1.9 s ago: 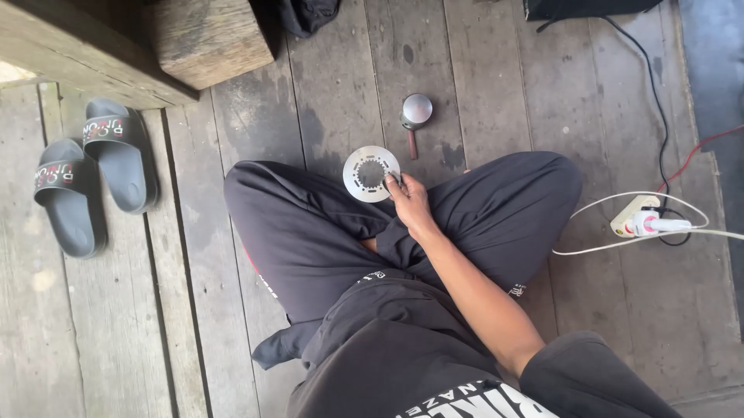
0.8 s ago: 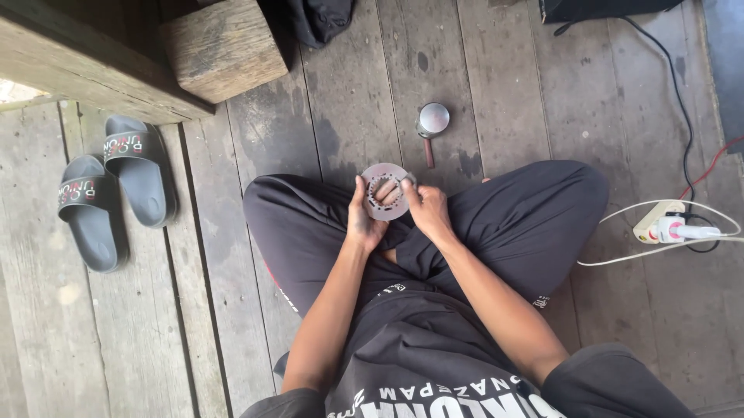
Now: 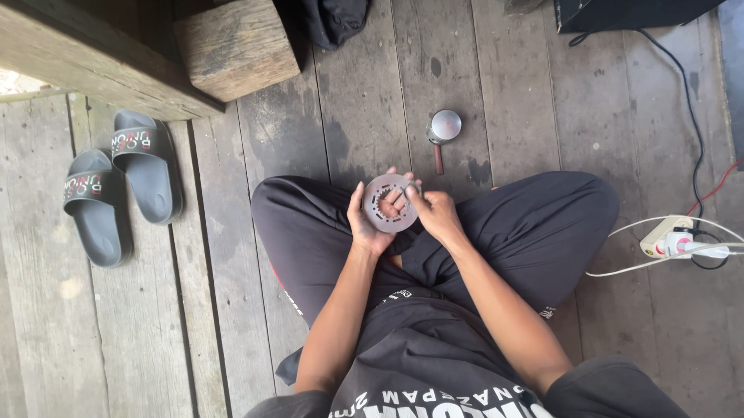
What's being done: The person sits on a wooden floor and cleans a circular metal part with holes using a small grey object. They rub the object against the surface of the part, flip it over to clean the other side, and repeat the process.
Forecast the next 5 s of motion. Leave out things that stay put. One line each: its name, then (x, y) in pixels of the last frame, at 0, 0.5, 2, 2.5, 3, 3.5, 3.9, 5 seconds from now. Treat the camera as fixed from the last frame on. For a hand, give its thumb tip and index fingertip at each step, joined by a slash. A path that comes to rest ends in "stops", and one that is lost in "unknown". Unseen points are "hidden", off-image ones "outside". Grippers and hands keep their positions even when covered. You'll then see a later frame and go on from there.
small grey abrasive piece: (415, 189) (415, 192) (432, 189) (411, 196) (396, 214) (389, 223) (396, 213) (389, 217)
right hand: (405, 195)/(413, 214) (407, 199)/(414, 216) (434, 191)/(422, 175) (411, 203)/(404, 186) (393, 237)/(393, 214) (381, 255)/(389, 224) (381, 245)/(395, 217) (383, 255)/(388, 220)

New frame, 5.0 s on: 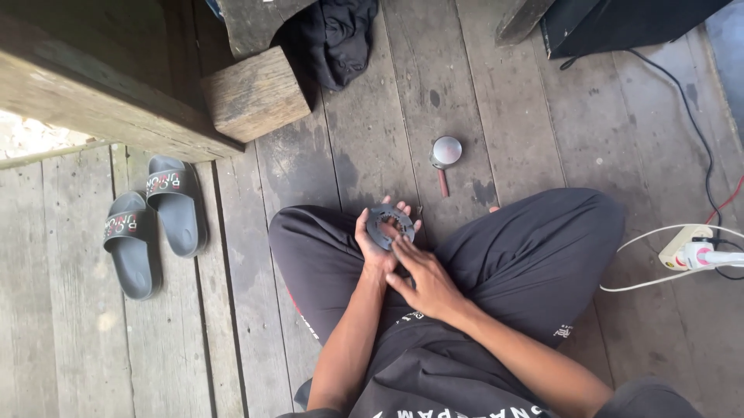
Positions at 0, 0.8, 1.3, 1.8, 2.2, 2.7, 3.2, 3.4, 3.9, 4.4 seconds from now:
small grey abrasive piece: (394, 238) (385, 245) (393, 240) (390, 242) (395, 233) (404, 227) (409, 223) (405, 224) (398, 230) (393, 240)
right hand: (390, 274)/(393, 241) (382, 286)/(383, 246) (388, 281)/(397, 235) (384, 280)/(397, 233) (387, 284)/(398, 236) (383, 280)/(397, 226) (382, 276)/(396, 224) (388, 271)/(404, 223) (390, 269)/(398, 228) (389, 275)/(396, 235)

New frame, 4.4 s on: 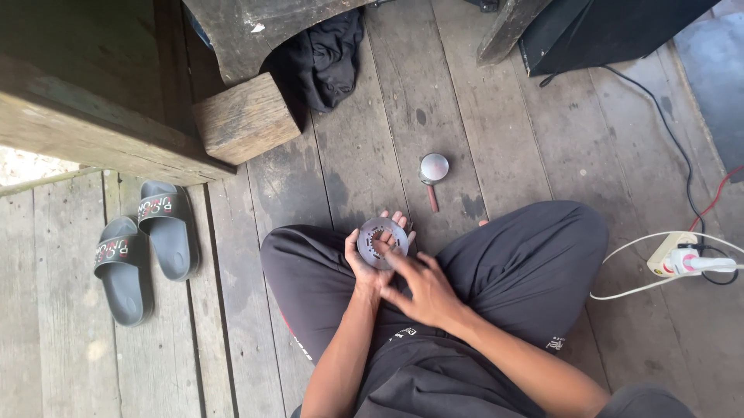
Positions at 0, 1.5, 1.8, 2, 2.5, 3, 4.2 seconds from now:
small grey abrasive piece: (387, 253) (398, 240) (389, 253) (399, 242) (397, 243) (389, 246) (398, 248)
left hand: (351, 229)/(383, 211) (348, 225)/(375, 223) (347, 225)/(376, 221) (349, 231)/(377, 218) (347, 233)/(375, 219) (347, 238)/(375, 216) (347, 231)/(376, 231)

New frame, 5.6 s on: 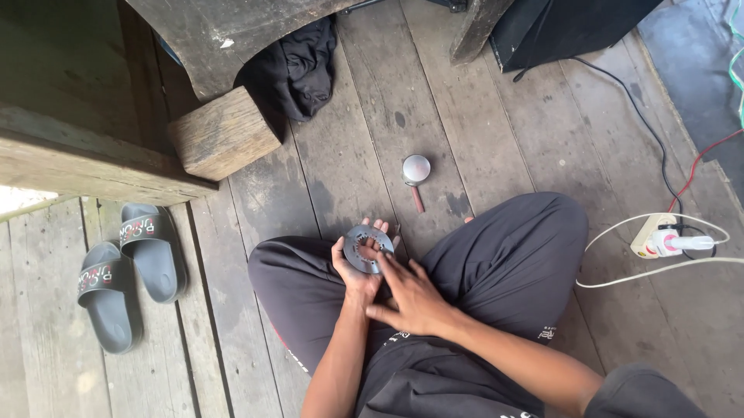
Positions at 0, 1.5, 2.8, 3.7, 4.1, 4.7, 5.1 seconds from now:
slotted circular metal plate: (369, 248) (369, 246) (374, 246) (388, 252) stops
small grey abrasive piece: (379, 254) (389, 240) (380, 255) hidden hidden hidden hidden
left hand: (337, 239)/(366, 218) (341, 236)/(368, 216) (340, 237)/(375, 212) (366, 228)/(397, 225) (366, 223)/(398, 231) (372, 215)/(403, 226) (365, 217)/(394, 226)
right hand: (369, 307)/(384, 250) (369, 293)/(385, 241) (376, 297)/(378, 252) (393, 290)/(389, 237) (381, 292)/(374, 236) (383, 271)/(370, 247) (377, 270)/(379, 233)

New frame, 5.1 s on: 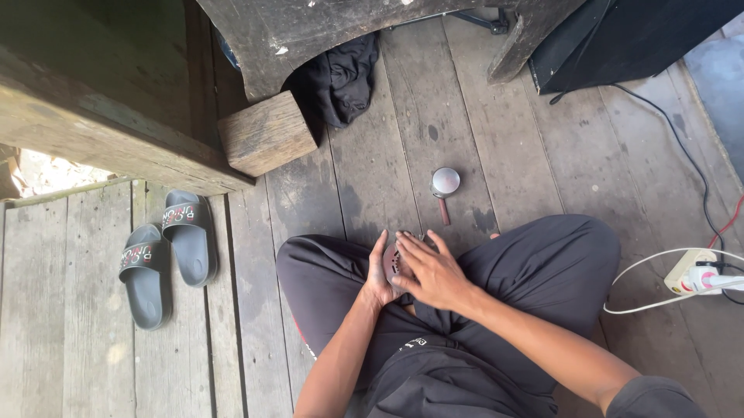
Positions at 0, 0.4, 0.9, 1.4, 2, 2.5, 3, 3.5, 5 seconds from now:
left hand: (386, 228)/(414, 240) (377, 228)/(423, 243) (376, 225)/(417, 242) (379, 223)/(420, 242) (375, 223)/(417, 240) (370, 223)/(413, 241) (372, 227)/(410, 242) (372, 219)/(416, 239) (374, 225)/(417, 240)
right hand: (393, 280)/(398, 245) (383, 313)/(386, 264) (385, 313)/(388, 259) (385, 313)/(389, 258) (384, 314)/(383, 259) (384, 306)/(387, 256) (389, 295)/(391, 248) (386, 319)/(383, 269) (387, 310)/(385, 267)

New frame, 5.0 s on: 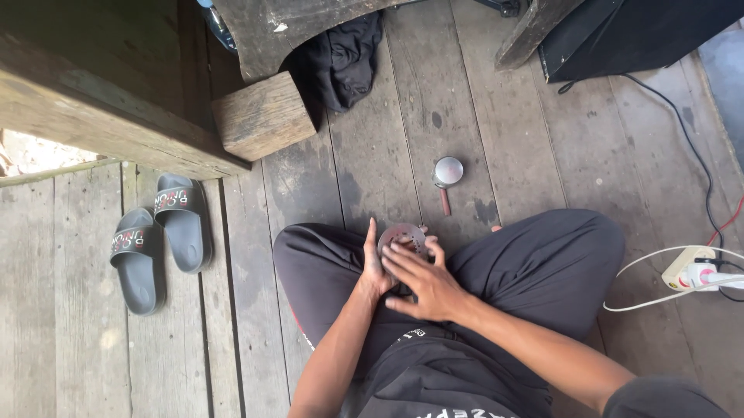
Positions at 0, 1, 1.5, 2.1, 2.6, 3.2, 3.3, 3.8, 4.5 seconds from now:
right hand: (385, 299)/(384, 256) (384, 287)/(386, 247) (384, 300)/(381, 257) (385, 298)/(383, 255) (387, 291)/(390, 248) (387, 288)/(392, 245) (388, 301)/(388, 257) (386, 290)/(391, 247) (401, 261)/(396, 256)

